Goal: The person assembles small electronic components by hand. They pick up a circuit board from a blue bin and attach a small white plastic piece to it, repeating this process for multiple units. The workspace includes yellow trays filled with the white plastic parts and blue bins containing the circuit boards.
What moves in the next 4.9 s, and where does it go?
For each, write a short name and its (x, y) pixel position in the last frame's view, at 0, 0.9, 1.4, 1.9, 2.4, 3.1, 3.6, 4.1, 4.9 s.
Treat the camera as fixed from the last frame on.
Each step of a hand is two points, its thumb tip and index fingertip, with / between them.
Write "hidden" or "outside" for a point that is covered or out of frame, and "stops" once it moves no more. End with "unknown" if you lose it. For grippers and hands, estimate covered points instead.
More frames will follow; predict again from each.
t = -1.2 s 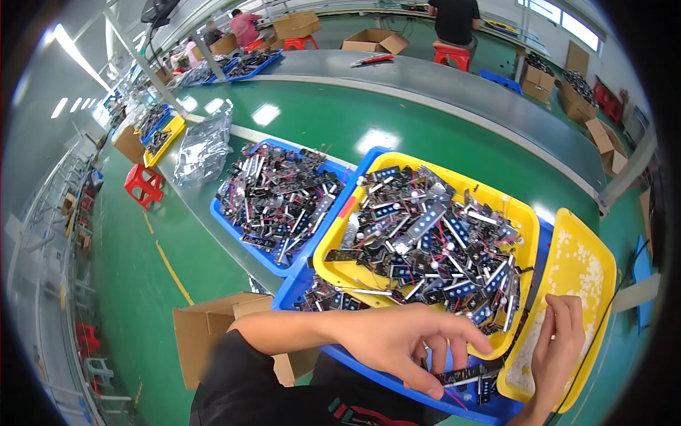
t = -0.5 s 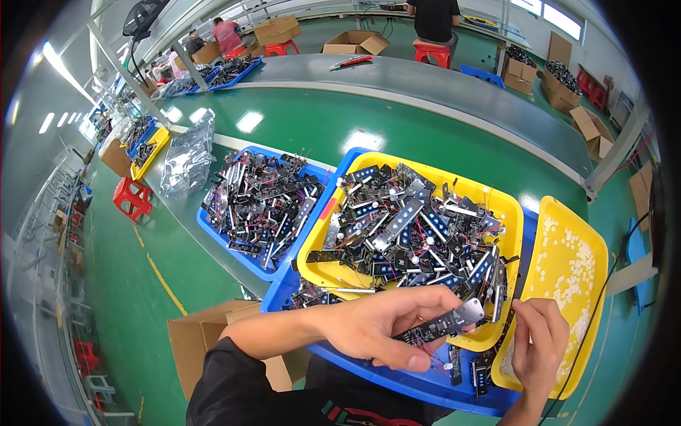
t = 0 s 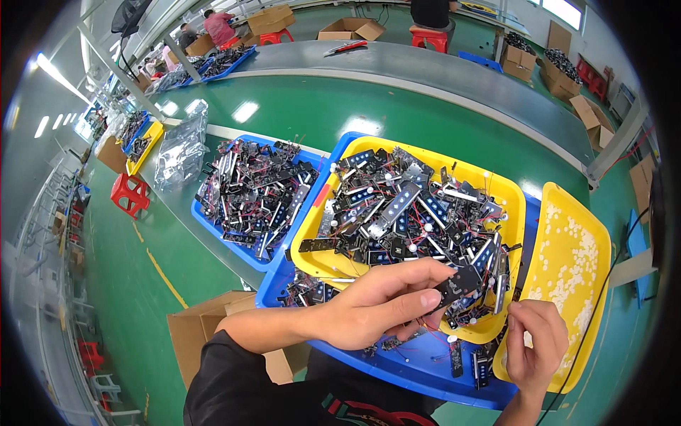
black circuit board with wires: (443, 295) (423, 302) (426, 308) (429, 330) (438, 348) (432, 343) hidden hidden hidden
small white plastic cap: hidden (470, 323) (469, 334) (461, 334) (459, 330) hidden hidden hidden hidden
left hand: (435, 302)/(460, 281) (435, 325)/(450, 280) (439, 328)/(454, 285) (436, 335)/(460, 311) (441, 331)/(456, 323) (440, 354)/(467, 328) (439, 270)/(459, 234) (458, 306)/(471, 226) (416, 348)/(428, 337)
right hand: (514, 322)/(514, 310) (470, 340)/(477, 313) (463, 342)/(475, 325) (460, 343)/(469, 320) (456, 335)/(463, 317) (458, 343)/(475, 331) (538, 310)/(556, 274) (539, 314)/(544, 301) (547, 312)/(546, 306)

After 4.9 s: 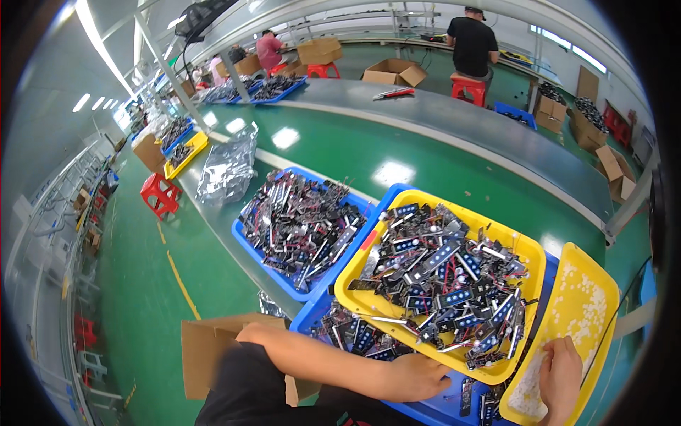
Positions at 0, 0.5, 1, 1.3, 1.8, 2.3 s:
black circuit board with wires: hidden hidden hidden (455, 361) (452, 328) (443, 339)
left hand: (429, 386)/(441, 378) (401, 374)/(408, 367) (428, 402)/(439, 398) (460, 359)/(476, 349) (454, 350)/(465, 314) (454, 365)/(458, 334)
right hand: (553, 360)/(552, 354) (551, 348)/(554, 348) (545, 348)/(549, 347) (536, 352)/(540, 343) (490, 384)/(497, 370) (489, 375)/(496, 358)

